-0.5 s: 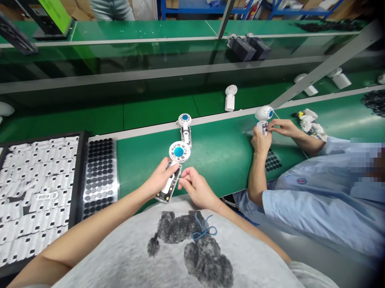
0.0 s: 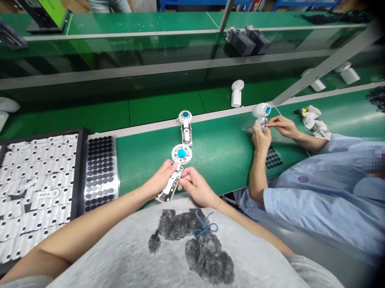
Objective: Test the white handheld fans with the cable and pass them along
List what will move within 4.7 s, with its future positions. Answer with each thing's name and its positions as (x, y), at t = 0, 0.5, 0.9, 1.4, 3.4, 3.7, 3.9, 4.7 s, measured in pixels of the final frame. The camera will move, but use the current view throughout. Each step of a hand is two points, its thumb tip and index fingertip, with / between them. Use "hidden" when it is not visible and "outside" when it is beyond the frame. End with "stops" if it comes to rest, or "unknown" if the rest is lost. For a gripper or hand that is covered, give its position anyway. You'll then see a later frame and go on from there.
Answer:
white handheld fan: (175, 171) (172, 170) (173, 170) (174, 170) (197, 123) stops
white handheld fan: (5, 110) (5, 110) (5, 110) (5, 110) hidden (124, 103) (164, 133) (176, 163)
white charging cable: (182, 179) (180, 181) (180, 182) hidden hidden (187, 158) (190, 160) (183, 172)
right hand: (180, 180)/(182, 178) (181, 180)/(182, 189) (180, 181)/(182, 192) unknown

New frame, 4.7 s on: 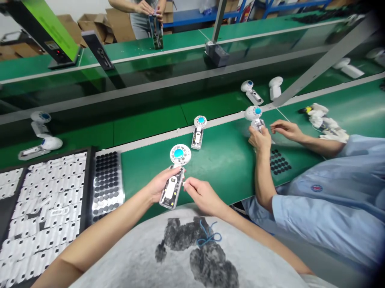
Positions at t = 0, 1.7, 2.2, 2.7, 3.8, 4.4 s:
white handheld fan: (175, 176) (195, 136) stops
white handheld fan: (42, 148) (42, 148) (77, 140) (96, 125) (172, 184) (174, 188)
white charging cable: (184, 184) hidden hidden (191, 170) (182, 193) (183, 193)
left hand: (181, 169)/(184, 172) (179, 130)/(174, 123) (76, 138)/(71, 137) (109, 125)/(105, 125) (175, 168)/(179, 176) (182, 179)/(182, 181)

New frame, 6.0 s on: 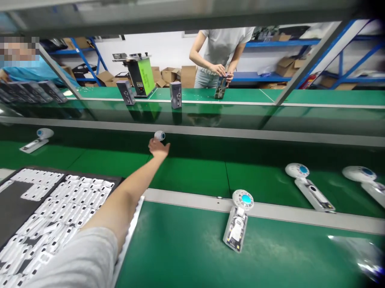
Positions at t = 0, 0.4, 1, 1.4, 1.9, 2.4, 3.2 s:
white handheld fan: (159, 140) (186, 174) outside outside outside outside outside
left hand: (170, 145)/(157, 139) (187, 176)/(186, 175) outside outside outside outside outside

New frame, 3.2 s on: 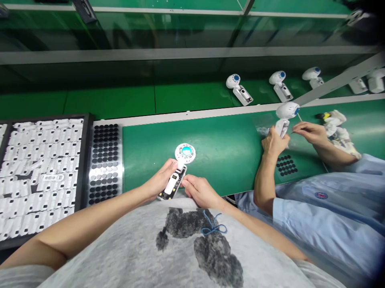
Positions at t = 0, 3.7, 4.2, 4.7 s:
white handheld fan: outside outside (14, 76) (31, 74)
white charging cable: (183, 180) hidden hidden (174, 139)
left hand: (179, 163)/(181, 169) (60, 130)/(51, 124) (45, 93)/(33, 93) (76, 97)/(84, 100)

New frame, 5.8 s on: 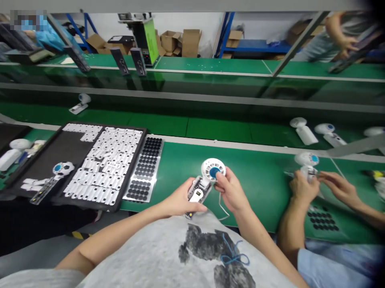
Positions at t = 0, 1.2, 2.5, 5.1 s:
white handheld fan: (203, 186) (187, 179) (206, 161) hidden
white handheld fan: (80, 104) (80, 104) (80, 104) (160, 116)
white charging cable: (221, 203) (192, 190) (198, 182) (214, 170)
left hand: (207, 209)/(203, 183) (183, 175)/(187, 179) (196, 170)/(195, 176) (159, 132)/(160, 126)
right hand: (215, 172)/(215, 169) (193, 190)/(191, 198) (196, 182)/(196, 189) (205, 169)/(214, 168)

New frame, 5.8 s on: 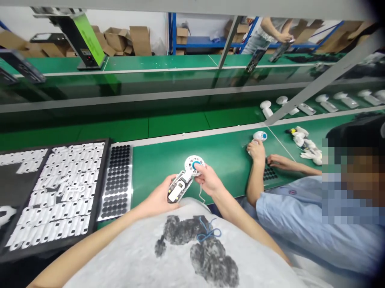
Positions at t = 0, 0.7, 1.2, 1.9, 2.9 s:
white handheld fan: (185, 178) (175, 185) (196, 184) (191, 184) (155, 172)
white charging cable: (200, 192) (181, 183) (185, 183) (186, 190) (185, 189)
left hand: (181, 204)/(181, 177) (162, 169)/(172, 172) (172, 171)/(180, 177) (174, 178)/(180, 184) (173, 176)/(177, 185)
right hand: (194, 166)/(194, 166) (184, 180)/(181, 186) (186, 182)/(186, 186) (186, 189)/(190, 200) (183, 189)/(186, 196)

